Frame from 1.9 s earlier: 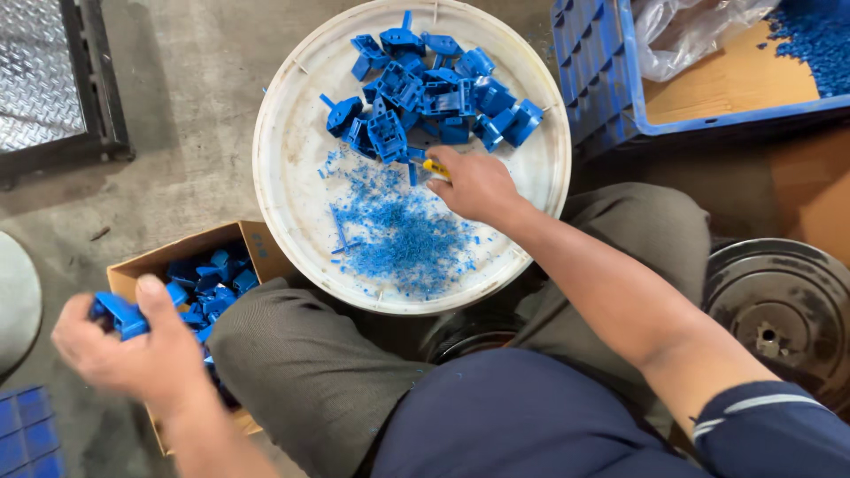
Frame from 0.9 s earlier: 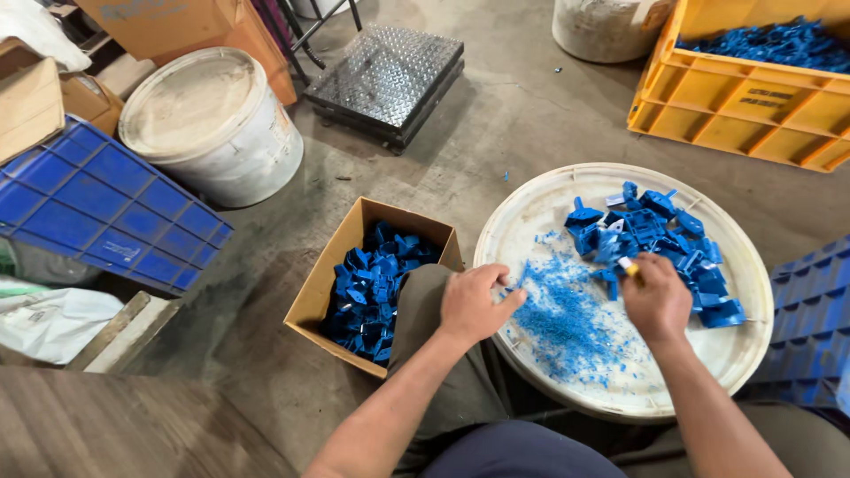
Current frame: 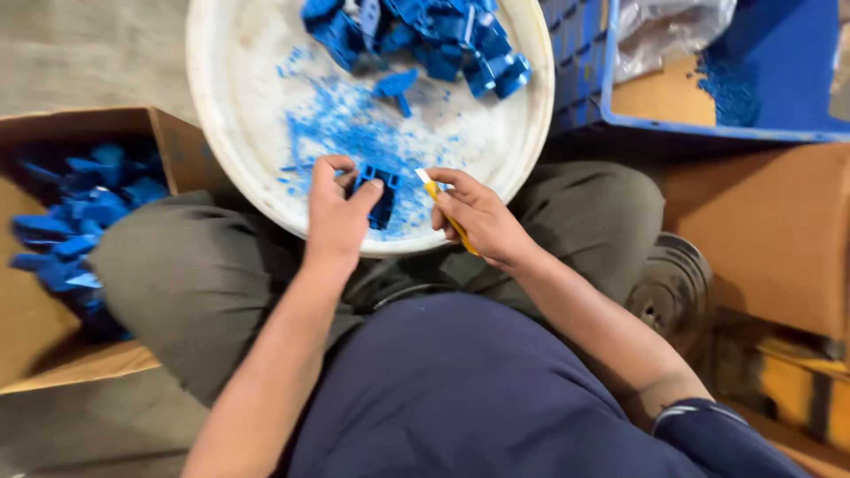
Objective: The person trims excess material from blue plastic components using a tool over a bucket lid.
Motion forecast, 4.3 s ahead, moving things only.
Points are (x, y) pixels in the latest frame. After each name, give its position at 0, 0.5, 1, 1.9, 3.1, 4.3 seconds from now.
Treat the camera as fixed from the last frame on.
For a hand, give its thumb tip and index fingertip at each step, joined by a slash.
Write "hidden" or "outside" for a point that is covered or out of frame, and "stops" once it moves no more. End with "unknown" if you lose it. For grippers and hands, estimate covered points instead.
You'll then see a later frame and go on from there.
yellow utility knife: (448, 212) (431, 215) (413, 218) (413, 232) (416, 205) (418, 205)
blue plastic component: (377, 195) (386, 220) (387, 232) (391, 235) (391, 219) (393, 219)
left hand: (381, 185)/(367, 166) (375, 190)/(387, 191) (379, 184)/(378, 184) (386, 187)/(383, 188) (373, 181)/(384, 197) (377, 178)/(390, 195)
right hand: (445, 199)/(431, 181) (417, 214)/(410, 208) (386, 269)/(404, 213) (384, 266)/(418, 234) (388, 236)/(414, 208) (385, 232)/(418, 208)

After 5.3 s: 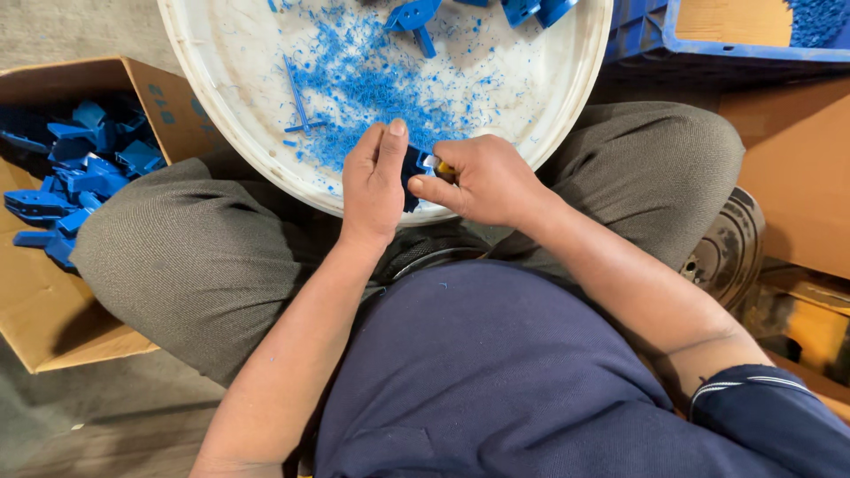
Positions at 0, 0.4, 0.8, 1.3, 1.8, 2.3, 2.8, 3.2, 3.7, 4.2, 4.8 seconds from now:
yellow utility knife: (444, 167) (447, 149) (438, 154) (438, 168) (447, 153) (447, 158) (449, 166) (450, 150) (435, 156) (430, 168) (430, 174)
blue plastic component: (416, 174) (407, 163) (411, 160) (413, 153) (416, 142) (414, 144) (418, 143) (407, 159) stops
left hand: (394, 123)/(398, 160) (372, 121)/(387, 149) (384, 122)/(393, 150) (385, 118)/(395, 146) (406, 137)/(393, 130) (409, 150)/(396, 135) (410, 144)/(397, 132) (386, 109)/(399, 132) (392, 114)/(398, 147) stops
right hand: (414, 187)/(450, 184) (413, 182)/(444, 154) (406, 181)/(435, 152) (408, 183)/(447, 178) (416, 179)/(444, 163) (413, 175)/(453, 172) (412, 177)/(458, 176) (411, 203)/(440, 149) (404, 221)/(435, 159) (397, 219)/(429, 166) (398, 212)/(434, 176)

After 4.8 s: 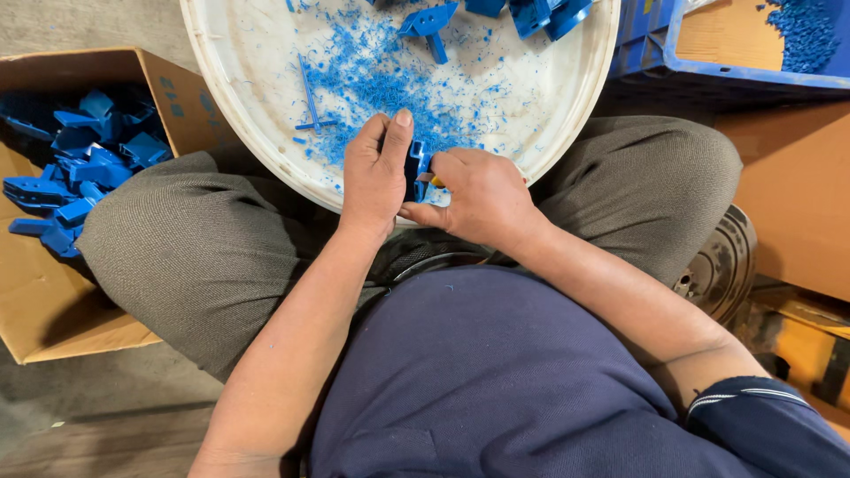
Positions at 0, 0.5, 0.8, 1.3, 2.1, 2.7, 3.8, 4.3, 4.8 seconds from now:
yellow utility knife: (437, 181) (437, 181) (441, 175) (441, 175) (440, 190) (449, 175) (429, 161) (450, 180) (442, 167)
blue plastic component: (416, 170) (416, 168) (415, 169) (416, 168) (407, 160) (411, 152) (416, 183) (399, 163) (405, 161)
left hand: (405, 117)/(404, 153) (404, 115)/(403, 152) (403, 114)/(404, 151) (404, 113)/(403, 152) (375, 112)/(382, 146) (372, 116)/(378, 121) (404, 124)/(398, 159) (367, 111)/(374, 146) (393, 116)/(384, 140)
right hand: (405, 216)/(440, 183) (407, 212)/(443, 180) (409, 211)/(446, 178) (407, 211)/(445, 177) (408, 205)/(448, 198) (417, 184)/(450, 184) (432, 159)/(447, 159) (425, 200)/(432, 169) (410, 193)/(441, 170)

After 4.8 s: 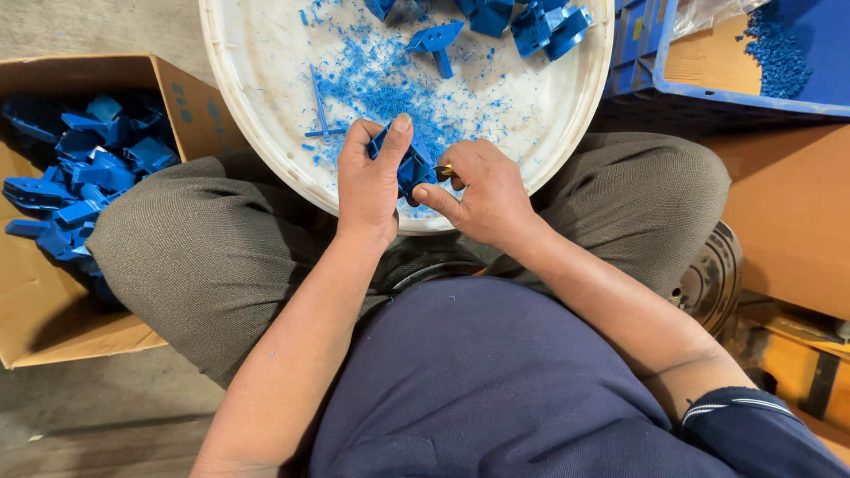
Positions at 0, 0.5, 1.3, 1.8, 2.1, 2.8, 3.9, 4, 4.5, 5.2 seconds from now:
yellow utility knife: (446, 171) (447, 170) (444, 167) (456, 174) (457, 179) (463, 159) (441, 177) (440, 175) (437, 183) (436, 184)
blue plastic component: (410, 165) (411, 165) (412, 166) (416, 176) (415, 174) (421, 166) (417, 185) stops
left hand: (401, 120)/(390, 144) (404, 121)/(390, 145) (407, 120)/(393, 147) (423, 130)/(401, 151) (420, 127)/(400, 151) (422, 133)/(409, 117) (415, 138)/(405, 142) stops
right hand: (414, 196)/(445, 174) (418, 194)/(448, 175) (414, 199)/(441, 167) (411, 215)/(450, 184) (412, 215)/(459, 193) (439, 167)/(451, 163) (409, 221)/(438, 178) (408, 222)/(438, 180) (408, 219)/(440, 188) (402, 221)/(437, 190)

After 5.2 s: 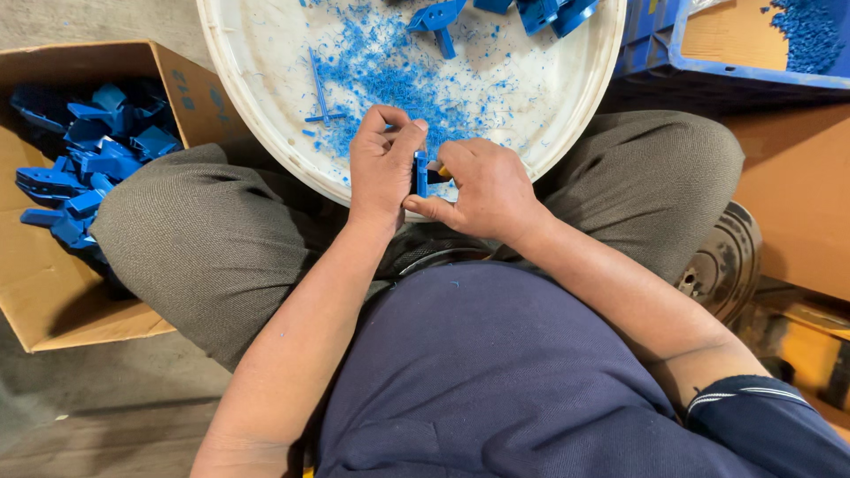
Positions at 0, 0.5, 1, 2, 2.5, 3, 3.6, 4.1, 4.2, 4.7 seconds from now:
yellow utility knife: (444, 170) (447, 174) (449, 186) (463, 138) (457, 145) (455, 160) (464, 144) (458, 152) (458, 152) (445, 171)
blue plastic component: (422, 173) (423, 169) (426, 168) (429, 160) (428, 162) (434, 161) (436, 136) (428, 139) (429, 138) (412, 148)
left hand: (422, 125)/(409, 128) (419, 122)/(406, 127) (418, 120)/(403, 121) (407, 110)/(414, 131) (414, 111)/(418, 136) (420, 110)/(421, 143) (421, 129)/(417, 132) (420, 145)/(415, 139) (421, 146)/(415, 140) (409, 115)/(403, 123)
right hand: (409, 209)/(444, 176) (411, 205)/(452, 185) (413, 204)/(455, 190) (425, 184)/(455, 136) (419, 201)/(455, 147) (425, 186)/(465, 171) (433, 166)/(465, 161) (424, 167)/(464, 166) (424, 167)/(464, 166) (426, 175)/(448, 176)

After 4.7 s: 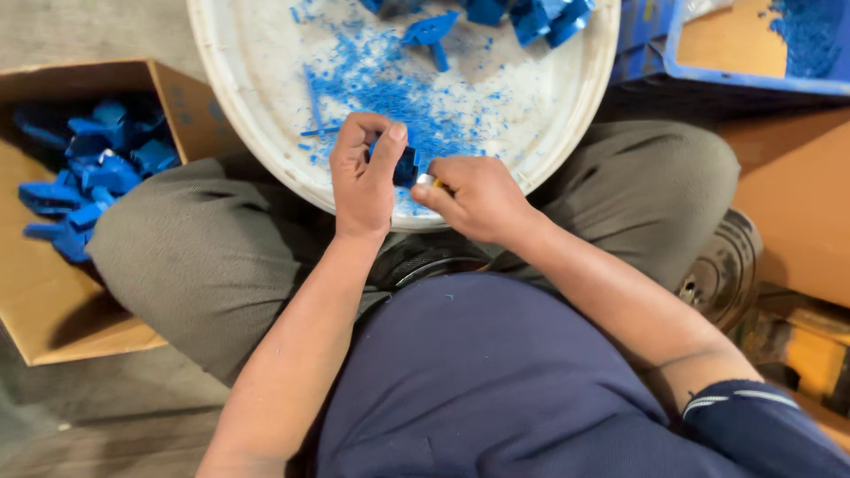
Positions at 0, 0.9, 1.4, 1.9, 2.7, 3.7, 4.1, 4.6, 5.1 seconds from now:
yellow utility knife: (436, 183) (414, 178) (414, 178) (433, 175) (448, 155) (435, 167) (430, 180) (431, 169) (434, 178)
left hand: (397, 130)/(392, 138) (382, 115)/(375, 154) (383, 116)/(376, 155) (389, 117)/(378, 156) (406, 121)/(396, 139) (410, 124)/(401, 151) stops
right hand: (416, 187)/(439, 187) (414, 181)/(415, 172) (415, 182)/(417, 173) (413, 186)/(417, 169) (427, 182)/(435, 146) (403, 222)/(435, 165) (401, 212)/(430, 181) (400, 219)/(429, 166) (403, 214)/(437, 182)

